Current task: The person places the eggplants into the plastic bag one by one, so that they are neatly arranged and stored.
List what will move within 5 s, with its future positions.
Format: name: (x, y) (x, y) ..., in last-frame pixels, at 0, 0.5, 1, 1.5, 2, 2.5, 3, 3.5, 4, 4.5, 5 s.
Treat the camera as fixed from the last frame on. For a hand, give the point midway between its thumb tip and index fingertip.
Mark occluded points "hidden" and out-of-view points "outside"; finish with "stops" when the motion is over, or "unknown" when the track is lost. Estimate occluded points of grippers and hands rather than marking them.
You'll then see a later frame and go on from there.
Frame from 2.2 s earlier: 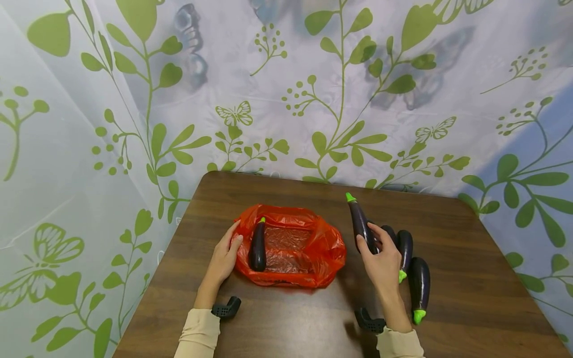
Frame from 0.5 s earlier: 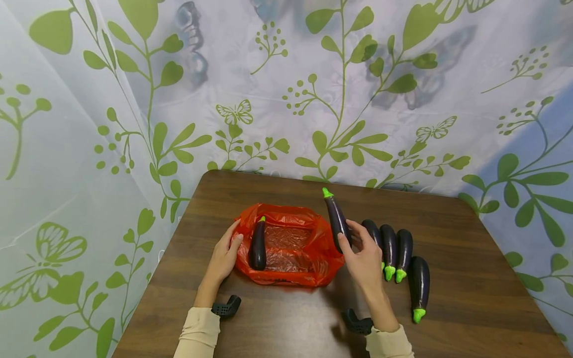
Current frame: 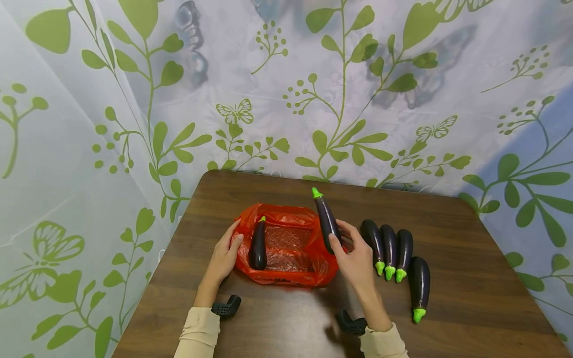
dark purple eggplant with green stem: (327, 222) (316, 224) (304, 227) (293, 230) (282, 235) (274, 238) (273, 238) (272, 241) (270, 242) (269, 242) (276, 243)
right hand: (337, 230) (326, 231) (314, 235) (303, 237) (292, 242) (282, 247) (279, 247) (276, 250) (276, 250) (278, 250) (288, 243)

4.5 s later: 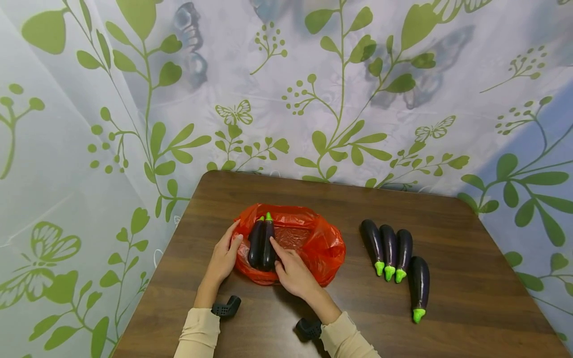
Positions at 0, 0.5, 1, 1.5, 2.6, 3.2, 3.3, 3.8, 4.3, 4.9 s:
right hand: (277, 251) (287, 244) (315, 229) (332, 228) (338, 223) (351, 220) (354, 221) (369, 226) (371, 234) (374, 237)

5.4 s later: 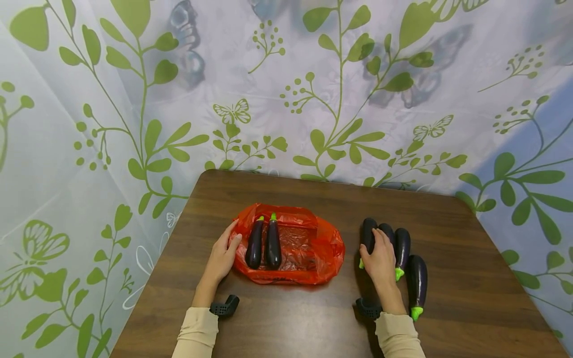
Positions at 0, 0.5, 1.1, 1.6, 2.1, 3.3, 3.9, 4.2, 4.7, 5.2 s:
dark purple eggplant with green stem: (367, 241) (366, 241) (366, 240) (367, 234) (365, 228) (353, 223) (340, 223) (332, 225) (320, 227) (310, 237)
right hand: (374, 237) (371, 237) (372, 236) (372, 232) (371, 226) (358, 221) (346, 222) (337, 224) (325, 226) (315, 231)

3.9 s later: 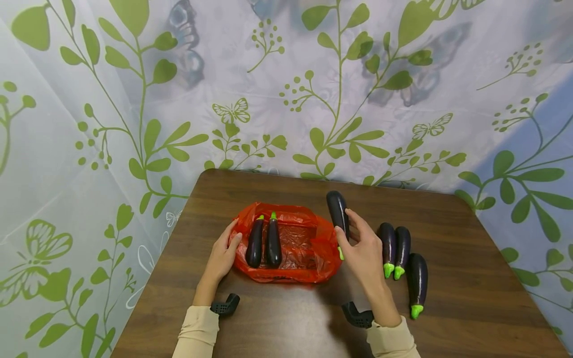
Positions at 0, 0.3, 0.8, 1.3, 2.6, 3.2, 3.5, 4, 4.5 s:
dark purple eggplant with green stem: (339, 221) (332, 223) (320, 225) (310, 231) (286, 235) stops
right hand: (345, 221) (336, 222) (325, 224) (315, 229) (291, 233) stops

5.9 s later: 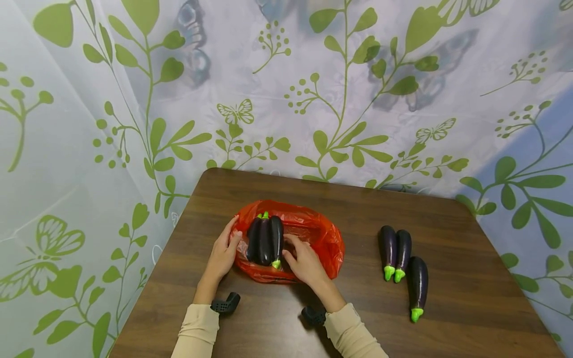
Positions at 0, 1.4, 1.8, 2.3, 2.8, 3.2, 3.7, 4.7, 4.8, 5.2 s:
right hand: (287, 244) (285, 245) (287, 241) (290, 238) (296, 237) (306, 236) (324, 237) (356, 242) (360, 242) (374, 244)

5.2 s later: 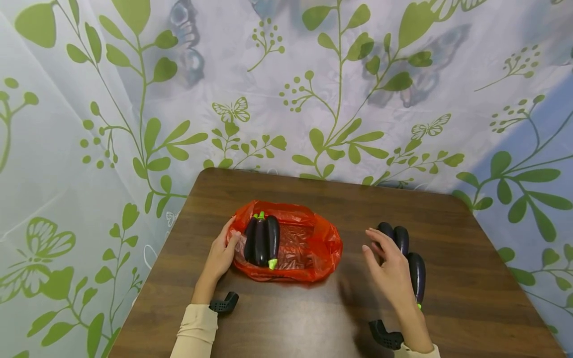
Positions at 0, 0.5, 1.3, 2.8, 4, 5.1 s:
dark purple eggplant with green stem: (419, 281) (419, 281) (419, 281) (416, 280) (416, 269) (400, 257)
right hand: (370, 240) (387, 245) (410, 252) (426, 267) (424, 255) (408, 242)

